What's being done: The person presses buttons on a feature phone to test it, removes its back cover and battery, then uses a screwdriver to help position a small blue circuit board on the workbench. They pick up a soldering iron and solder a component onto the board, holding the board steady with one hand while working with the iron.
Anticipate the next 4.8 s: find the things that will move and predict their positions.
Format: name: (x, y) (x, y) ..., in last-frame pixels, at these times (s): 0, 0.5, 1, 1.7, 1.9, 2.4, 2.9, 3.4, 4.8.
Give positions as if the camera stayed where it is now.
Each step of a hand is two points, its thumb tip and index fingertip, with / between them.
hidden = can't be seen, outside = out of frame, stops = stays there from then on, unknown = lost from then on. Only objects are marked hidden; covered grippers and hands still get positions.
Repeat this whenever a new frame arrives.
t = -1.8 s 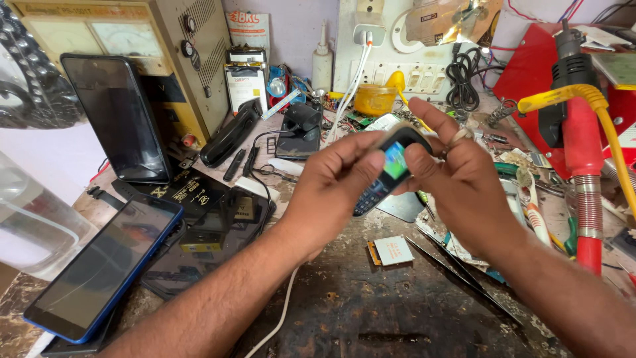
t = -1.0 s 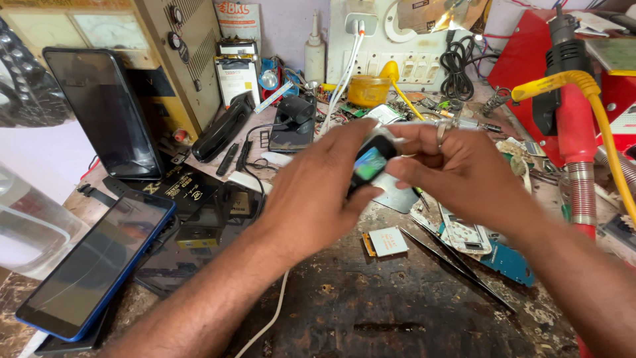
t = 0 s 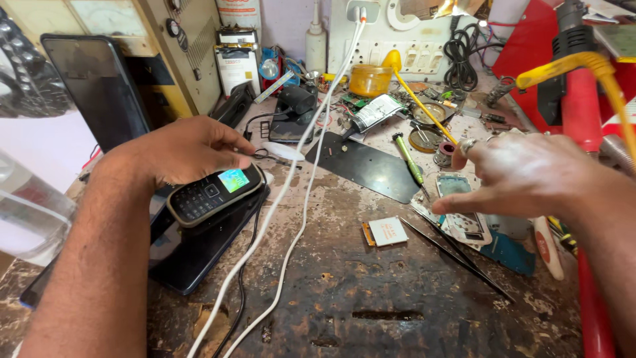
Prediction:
blue circuit board with white keypad: (500, 251) (500, 251) (494, 248) (500, 211) (414, 156) (319, 96) (344, 165) (348, 224) (363, 221)
small white LCD module with orange ribbon: (385, 232) (385, 232) (388, 227) (401, 215) (401, 215) (392, 210) (401, 211) (403, 191) (403, 191)
yellow soldering iron: (541, 73) (541, 73) (541, 73) (541, 73) (541, 73) (541, 73) (541, 73) (541, 73) (579, 34)
white phone front housing: (462, 209) (465, 177) (463, 196) stops
left hand: (251, 166)/(251, 157) (305, 129)/(309, 112) (380, 253)/(360, 221) (398, 183)/(385, 182) (413, 209)/(408, 190) (327, 110)/(318, 98) (347, 138)/(343, 147) (367, 202)/(366, 172) (349, 243)/(363, 203)
right hand: (440, 213)/(469, 169) (455, 186)/(461, 145) (476, 248)/(471, 191) (475, 193)/(479, 168) (448, 136)/(446, 118) (397, 242)/(393, 235) (399, 186)/(396, 177) (420, 154)/(439, 147) (562, 44)/(565, 52)

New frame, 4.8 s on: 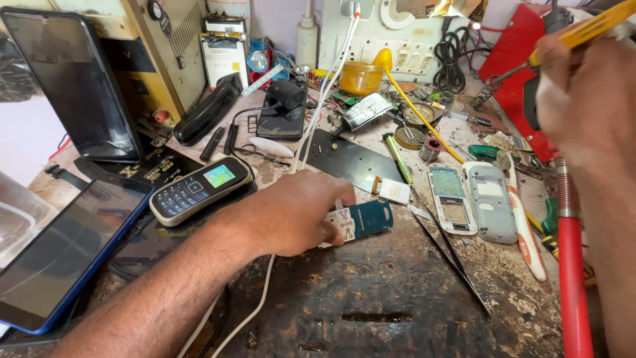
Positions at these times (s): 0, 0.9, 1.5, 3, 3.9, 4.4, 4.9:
blue circuit board with white keypad: (355, 222) (348, 208) (347, 203) stops
yellow soldering iron: (564, 42) (509, 86) (529, 177) (505, 194) (505, 191) (505, 196) (505, 199)
left hand: (336, 243)/(350, 202) (334, 220)/(340, 190) (337, 208)/(338, 191) (340, 204)/(342, 187) (340, 204)/(342, 188) unknown
right hand: (547, 52)/(548, 59) (514, 62)/(503, 84) (573, 166)/(547, 175) (546, 187)/(528, 187) (545, 181)/(527, 187) (544, 182)/(526, 190) (542, 184)/(528, 193)

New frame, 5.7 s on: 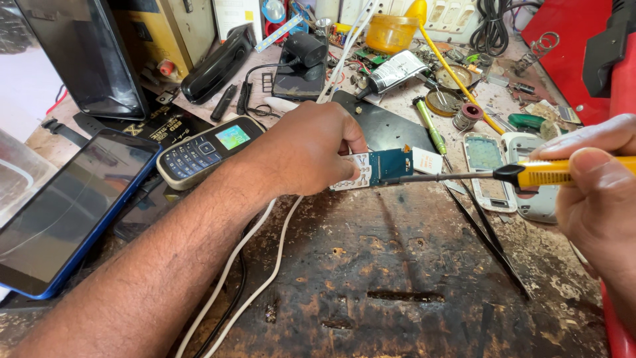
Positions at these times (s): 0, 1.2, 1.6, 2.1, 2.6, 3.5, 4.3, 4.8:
blue circuit board with white keypad: (371, 168) (372, 196) (372, 196) (372, 196) (372, 196) (372, 196) (372, 196) (379, 206)
small white LCD module with orange ribbon: (425, 161) (425, 161) (418, 162) (398, 144) (373, 145) (367, 133) (359, 176) (358, 189)
yellow soldering iron: (547, 173) (597, 123) (601, 108) (585, 109) (590, 113) outside (444, 179) (431, 174)
left hand: (354, 174)/(358, 157) (364, 160)/(356, 153) (397, 166)/(403, 151) (355, 149)/(376, 145) (345, 154)/(361, 146) (358, 135)/(374, 115) (362, 207)/(376, 170) (351, 223)/(363, 194)
right hand: (591, 146)/(567, 168) outside/(606, 131) outside/(619, 121) outside/(597, 114) outside/(597, 115) (515, 331)/(520, 290) (402, 244)/(427, 187) (407, 247)/(412, 202)

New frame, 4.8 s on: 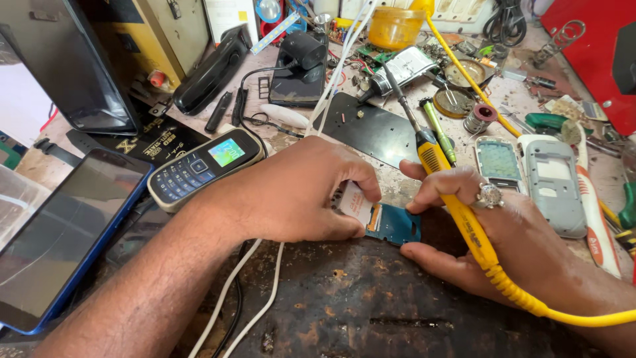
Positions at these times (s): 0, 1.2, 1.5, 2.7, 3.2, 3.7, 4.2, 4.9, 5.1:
blue circuit board with white keypad: (383, 222) (394, 219) (397, 217) (396, 226) (412, 213) (425, 216) (432, 216) (432, 224) (433, 224)
small white LCD module with orange ribbon: (359, 206) (354, 218) (360, 224) (357, 230) (382, 218) (391, 224) (394, 224) (382, 229) (379, 230)
yellow soldering iron: (440, 177) (434, 176) (436, 175) (437, 175) (477, 163) (500, 172) (503, 176) (502, 189) (508, 190)
left hand: (355, 232)/(368, 201) (359, 245)/(367, 226) (361, 242)/(368, 225) (361, 265)/(373, 234) (353, 243)/(363, 228) (355, 252)/(375, 235) (358, 251)/(379, 230) (354, 261)/(373, 245) (361, 265)/(379, 247)
right hand: (415, 254)/(420, 208) (409, 257)/(415, 204) (409, 257)/(416, 203) (416, 258)/(418, 205) (423, 252)/(440, 204) (432, 261)/(469, 213) (436, 268)/(473, 218) (437, 278)/(472, 228) (439, 278)/(472, 228)

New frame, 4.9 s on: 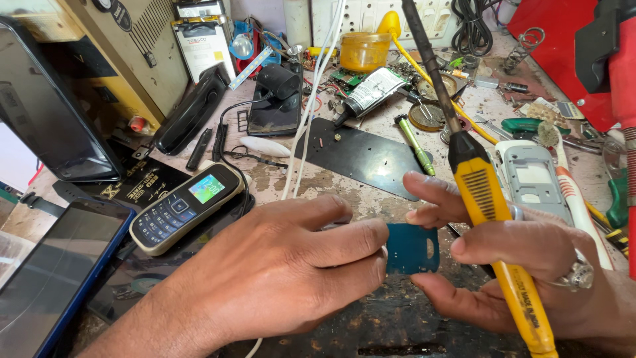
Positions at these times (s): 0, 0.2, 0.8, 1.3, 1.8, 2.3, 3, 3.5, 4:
small white LCD module with orange ribbon: (368, 251) (364, 253) (354, 258) (355, 259) (355, 261) (354, 262) stops
yellow soldering iron: (485, 199) (491, 199) (498, 196) (497, 199) (496, 199) stops
left hand: (345, 287)/(362, 267) (352, 290)/(368, 270) stops

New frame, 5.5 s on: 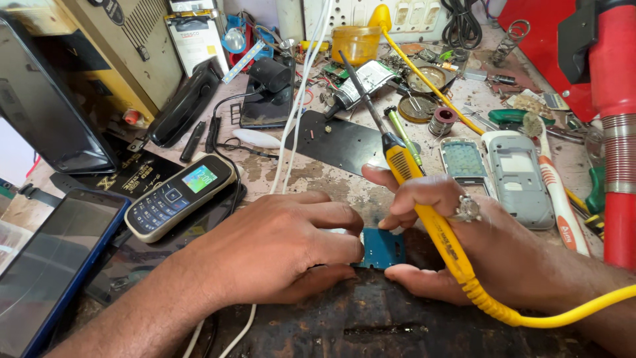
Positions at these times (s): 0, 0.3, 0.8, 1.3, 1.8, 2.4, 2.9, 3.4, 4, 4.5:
small white LCD module with orange ribbon: (343, 236) (340, 234) (338, 236) (342, 245) (343, 260) (343, 267) (342, 266) (341, 258) (336, 244) (334, 245)
yellow soldering iron: (411, 179) (409, 175) (411, 171) (595, 157) (584, 296) (584, 312) (585, 303) (492, 155) (404, 175) (403, 173)
left hand: (345, 280)/(340, 261) (344, 279)/(341, 261) (342, 280)/(340, 265) (343, 287)/(343, 273) (332, 297)/(345, 278) (327, 308)/(345, 283) (327, 307)/(346, 282) (350, 280)/(358, 259) (330, 282)/(346, 261) (331, 281)/(343, 262)
right hand: (399, 272)/(399, 218) (397, 271)/(391, 210) (398, 261)/(392, 197) (584, 178)/(596, 159) (574, 269)/(586, 260) (573, 279)/(586, 271) (568, 270)/(583, 260) (451, 223)/(465, 183) (391, 269)/(387, 219) (390, 272)/(386, 218)

